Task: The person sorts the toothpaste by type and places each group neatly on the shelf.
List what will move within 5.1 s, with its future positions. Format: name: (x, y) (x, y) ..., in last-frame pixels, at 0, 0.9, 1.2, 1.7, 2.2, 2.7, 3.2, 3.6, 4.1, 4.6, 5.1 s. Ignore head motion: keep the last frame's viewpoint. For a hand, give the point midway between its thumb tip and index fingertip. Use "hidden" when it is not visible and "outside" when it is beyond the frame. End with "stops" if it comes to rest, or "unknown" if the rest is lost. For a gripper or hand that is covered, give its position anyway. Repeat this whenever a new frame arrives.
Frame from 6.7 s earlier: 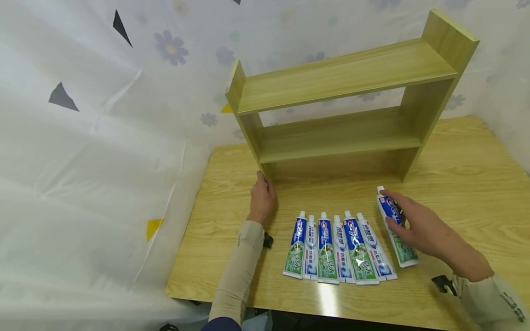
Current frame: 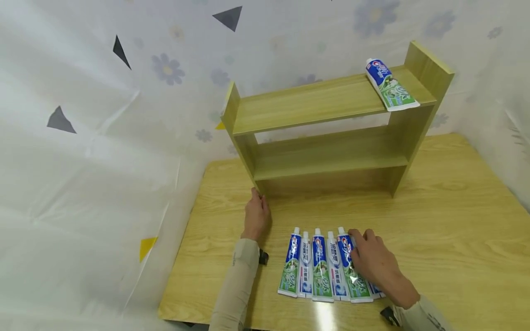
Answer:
slim white toothpaste tube: (370, 275) (373, 257) (376, 243) (378, 232) (380, 220) (382, 204) (382, 196) (382, 183) (379, 175) (377, 165) (374, 157)

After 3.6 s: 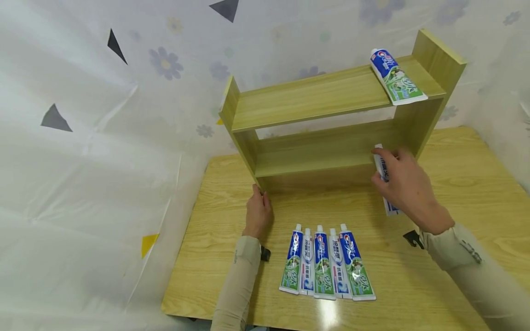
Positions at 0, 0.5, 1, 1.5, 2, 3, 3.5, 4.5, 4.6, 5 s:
slim white toothpaste tube: (387, 180) (384, 172) (382, 162) (379, 153) (376, 143) (378, 137) (382, 140) stops
right hand: (378, 163) (376, 155) (375, 145) (374, 136) (374, 128) (376, 122) (383, 135) (374, 176) (370, 185) (354, 211)

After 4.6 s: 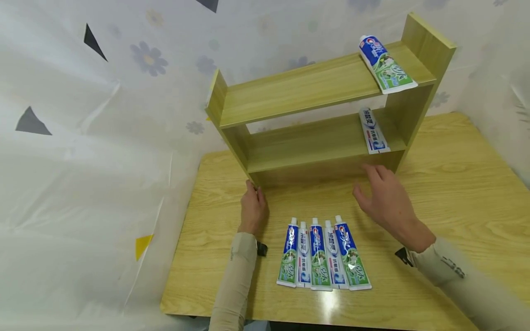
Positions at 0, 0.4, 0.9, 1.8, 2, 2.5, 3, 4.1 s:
blue and green toothpaste tube: (351, 255) (351, 255) (351, 255) (352, 254) (354, 255) (355, 255) (355, 255) (351, 231)
right hand: (362, 176) (348, 203) (340, 222) (338, 230) (339, 233) (340, 234) (341, 235) (341, 213)

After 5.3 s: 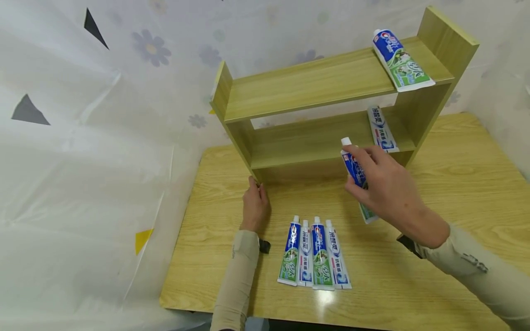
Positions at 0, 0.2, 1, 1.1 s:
blue and green toothpaste tube: (360, 181) (360, 172) (367, 132) (365, 127)
right hand: (350, 163) (351, 153) (359, 110) (359, 106)

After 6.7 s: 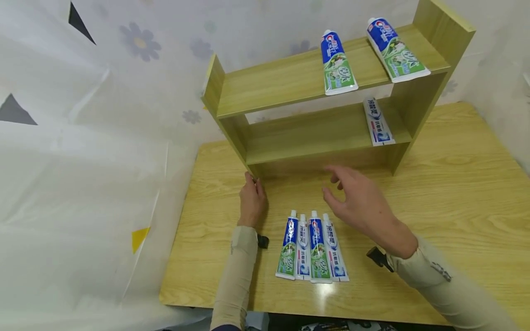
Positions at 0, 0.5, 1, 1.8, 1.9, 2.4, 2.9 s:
right hand: (326, 181) (330, 203) (329, 214) (327, 223) (327, 223) (327, 227) (327, 227)

